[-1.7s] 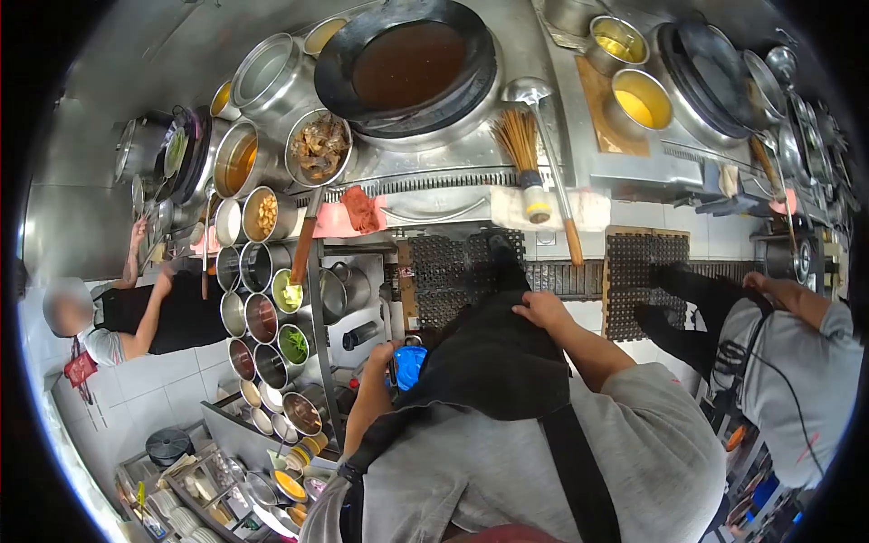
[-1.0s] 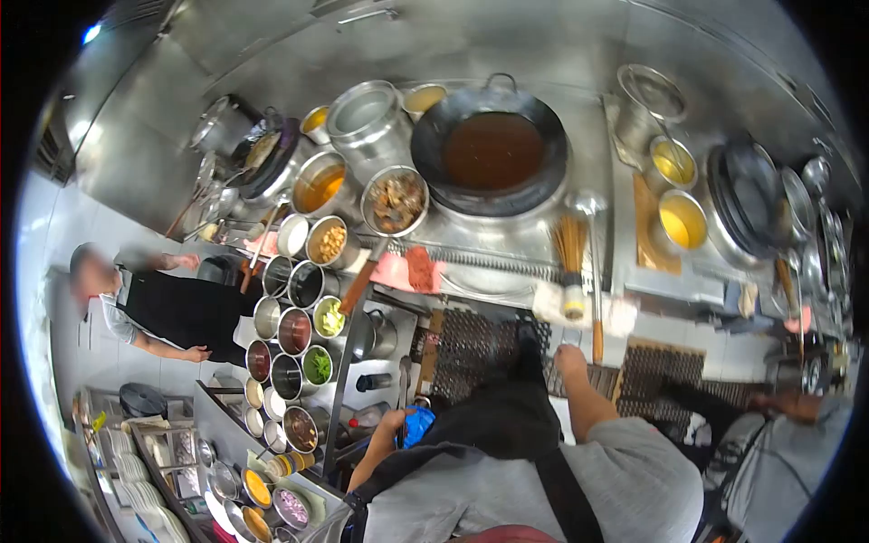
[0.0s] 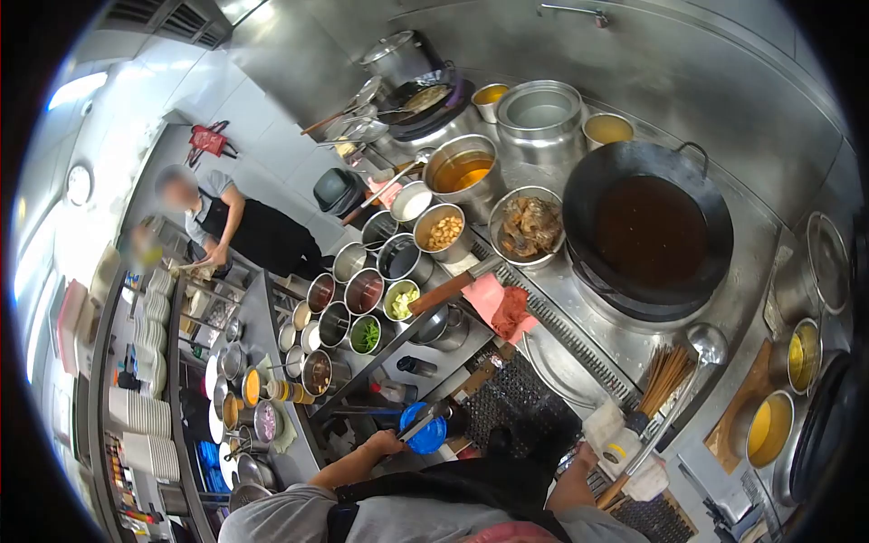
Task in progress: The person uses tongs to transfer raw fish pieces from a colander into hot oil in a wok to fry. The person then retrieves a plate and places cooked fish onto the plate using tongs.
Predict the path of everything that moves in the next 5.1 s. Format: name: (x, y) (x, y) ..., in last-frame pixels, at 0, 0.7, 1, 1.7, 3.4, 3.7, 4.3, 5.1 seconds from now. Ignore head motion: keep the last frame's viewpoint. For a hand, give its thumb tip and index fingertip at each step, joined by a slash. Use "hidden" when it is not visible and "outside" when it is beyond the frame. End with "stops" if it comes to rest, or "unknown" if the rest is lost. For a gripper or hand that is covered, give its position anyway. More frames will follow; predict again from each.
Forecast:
metal tongs: (418, 424) (417, 421) (411, 431) (395, 439) (405, 430) (409, 482) (414, 444) (394, 453)
long-handled mesh strainer: (828, 263) (828, 263) (828, 263) (828, 263) (828, 263) (828, 263) (830, 198) (701, 200)
left hand: (411, 447)/(395, 438) (413, 451)/(401, 443) (407, 456)/(401, 450) (394, 461)/(393, 457) (416, 451)/(405, 451) (421, 499)/(417, 501) (422, 464)/(424, 466) (400, 482)/(405, 474)
right hand: (590, 435)/(581, 442) (567, 440)/(572, 447) (545, 439)/(555, 443) (499, 449)/(514, 449) (825, 330)/(834, 333) (815, 335)/(820, 337) (781, 317)/(780, 313) (662, 388)/(677, 362)

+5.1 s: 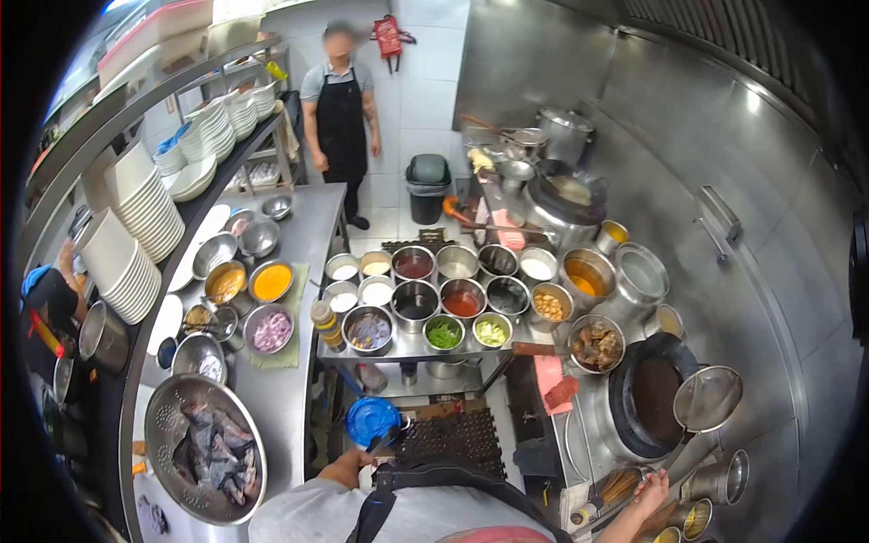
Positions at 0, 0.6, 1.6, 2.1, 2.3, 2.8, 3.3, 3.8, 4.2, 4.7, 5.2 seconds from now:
metal tongs: (382, 440) (409, 447) (469, 438) (464, 441) (464, 443) (455, 445) (451, 446) (453, 445) (450, 452) (458, 439) (445, 444)
long-handled mesh strainer: (707, 399) (711, 396) (716, 394) (702, 414) (678, 404) (684, 379) (697, 410) (671, 379) (741, 384) (753, 429) (751, 460)
left hand: (376, 469)/(376, 463) (406, 467)/(403, 463) (462, 466)/(470, 458) (452, 472)/(458, 467) (451, 474)/(457, 468) (448, 474)/(454, 468) (439, 477)/(444, 471) (440, 476)/(444, 471) (443, 476)/(444, 470) (445, 469)/(440, 464) (441, 462)/(429, 457)
right hand: (657, 475)/(665, 467) (671, 470)/(678, 462) (681, 464)/(686, 457) (662, 473)/(666, 467) (650, 454)/(649, 450) (662, 426)/(662, 424) (667, 481)/(672, 474) (650, 439)/(650, 436) (696, 452)/(700, 446) (703, 491)/(709, 485) (732, 494)/(738, 497)

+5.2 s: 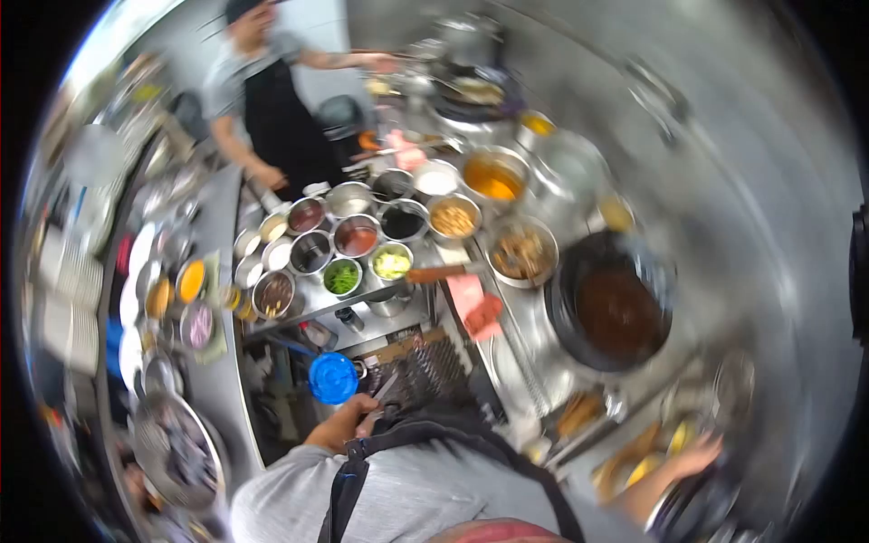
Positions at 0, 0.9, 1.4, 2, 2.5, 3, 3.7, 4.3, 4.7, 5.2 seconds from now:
metal tongs: (383, 390) (329, 380) (301, 350) (280, 367) (180, 424) (177, 426) (180, 427) (184, 433) (174, 427) (191, 430)
large steel colander: (178, 452) (178, 452) (178, 452) (151, 478) (157, 475) (160, 466) (170, 461) (172, 462) (175, 458) (179, 454)
left hand: (381, 409)/(373, 406) (341, 412)/(336, 409) (339, 371)/(338, 366) (182, 515)/(177, 520) (199, 504)/(193, 505) stops
right hand: (713, 431)/(722, 434) (338, 409)/(342, 403) (342, 392)/(338, 367) (320, 393)/(319, 374) (190, 415)/(186, 400) (186, 423)/(186, 412) (186, 416)/(188, 412) (194, 421)/(190, 411) (184, 413)/(176, 405) (209, 427)/(201, 415)

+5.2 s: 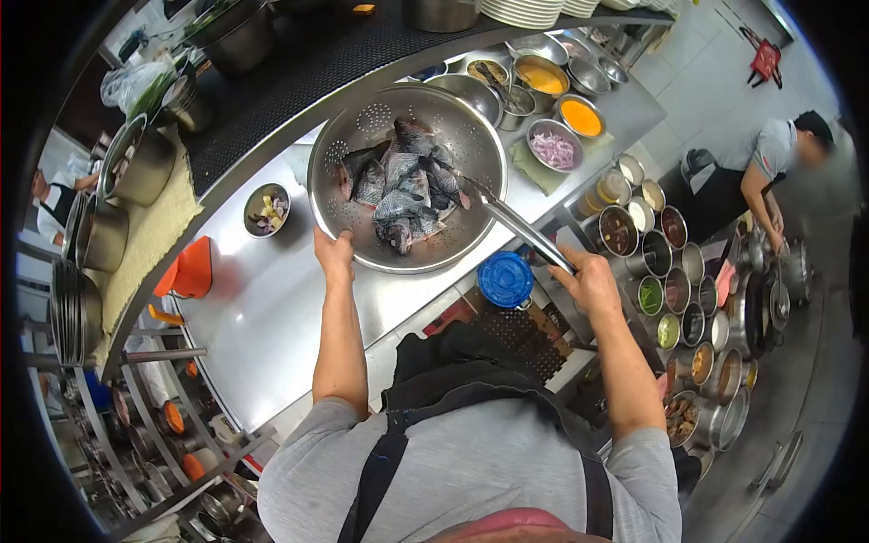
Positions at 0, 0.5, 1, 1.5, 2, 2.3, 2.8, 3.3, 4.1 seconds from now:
metal tongs: (519, 228) (534, 273) (640, 428) (659, 533) (662, 533) outside (611, 364) (471, 231) (457, 230)
raw fish piece: (449, 187) (469, 211) (644, 342) (678, 504) (655, 504) stops
left hand: (348, 232)/(335, 220) (335, 217)/(313, 212) (572, 256)/(579, 244) (502, 353)/(503, 346) (472, 354)/(470, 345) (465, 344)/(466, 344) (461, 331)/(461, 326) (399, 304)/(393, 292) (402, 305)/(396, 291)
right hand: (556, 270)/(561, 250) (556, 319)/(566, 298) (615, 474)/(627, 464) outside (643, 539)/outside outside (599, 417)/(620, 403) (512, 259)/(515, 232) (502, 263)/(507, 245)

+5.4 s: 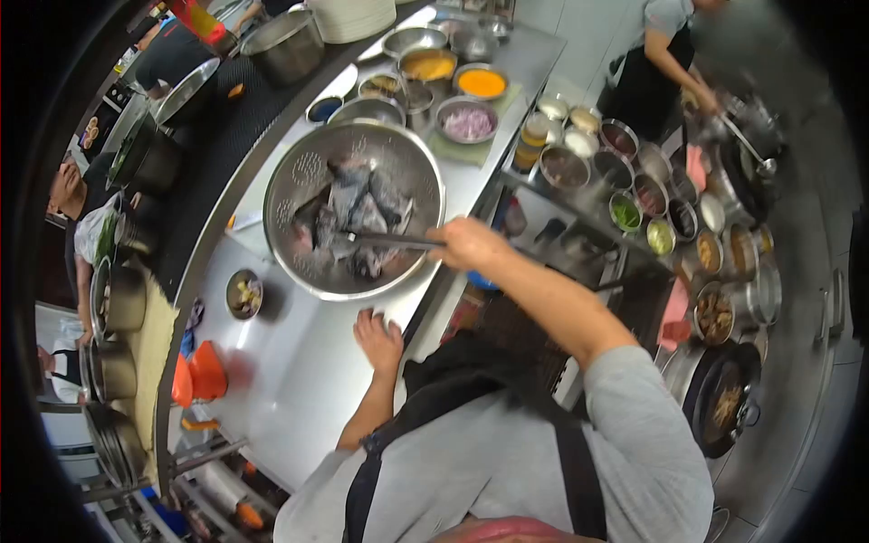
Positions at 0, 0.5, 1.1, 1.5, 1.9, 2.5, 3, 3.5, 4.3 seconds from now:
metal tongs: (391, 240) (393, 241) (388, 212) (609, 268) (744, 409) (756, 404) (772, 429) (665, 310) hidden
raw fish piece: hidden (371, 226) (336, 206) (581, 213) (765, 377) (763, 382) (755, 387) hidden hidden
left hand: (393, 324)/(382, 314) (389, 326)/(379, 316) (390, 326)/(380, 317) (399, 324)/(394, 313) (509, 306)/(513, 294) (465, 341)/(463, 333) (504, 334)/(504, 326) (493, 277)/(500, 273) (302, 236)/(364, 208)
right hand: (439, 255)/(438, 243) (441, 252)/(439, 232) (436, 222)/(438, 209) (622, 319)/(629, 300) (728, 436)/(737, 435) (750, 416)/(746, 419) (762, 450)/(771, 456) (659, 358)/(675, 342) (392, 237)/(392, 230)

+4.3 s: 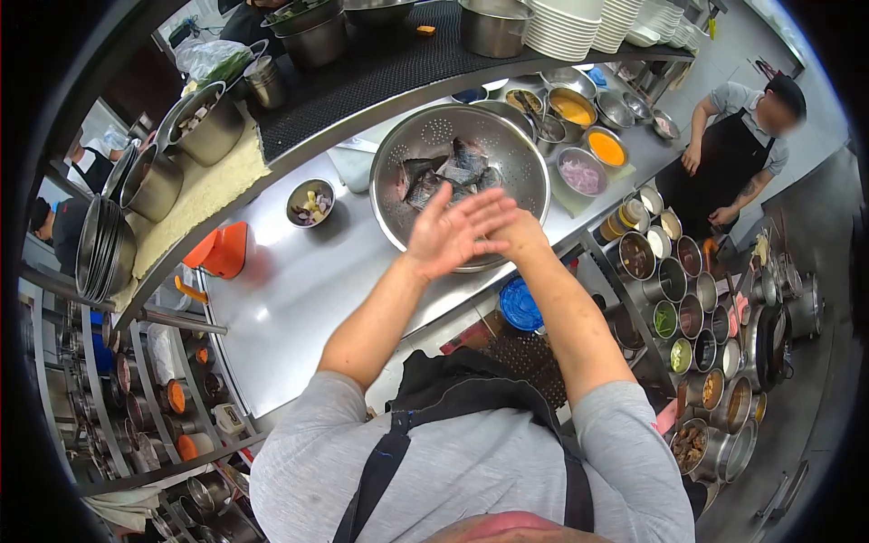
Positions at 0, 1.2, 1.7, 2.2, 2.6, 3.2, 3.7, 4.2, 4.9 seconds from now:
metal tongs: hidden (506, 239) (561, 313) (616, 486) outside outside outside outside (551, 261)
raw fish piece: hidden hidden hidden (641, 448) outside (660, 542) hidden hidden hidden
left hand: (442, 181)/(502, 192) (458, 181)/(515, 182) (596, 235)/(634, 257) (692, 397)/(690, 426) (699, 491)/(671, 529) (706, 466)/(688, 492) (710, 419)/(703, 478) (706, 441)/(686, 490) (529, 406)/(578, 400)
right hand: (490, 230)/(491, 225) (508, 260)/(518, 231) (556, 347)/(576, 323) (579, 515)/(594, 517) outside outside outside outside (578, 306)/(598, 282)

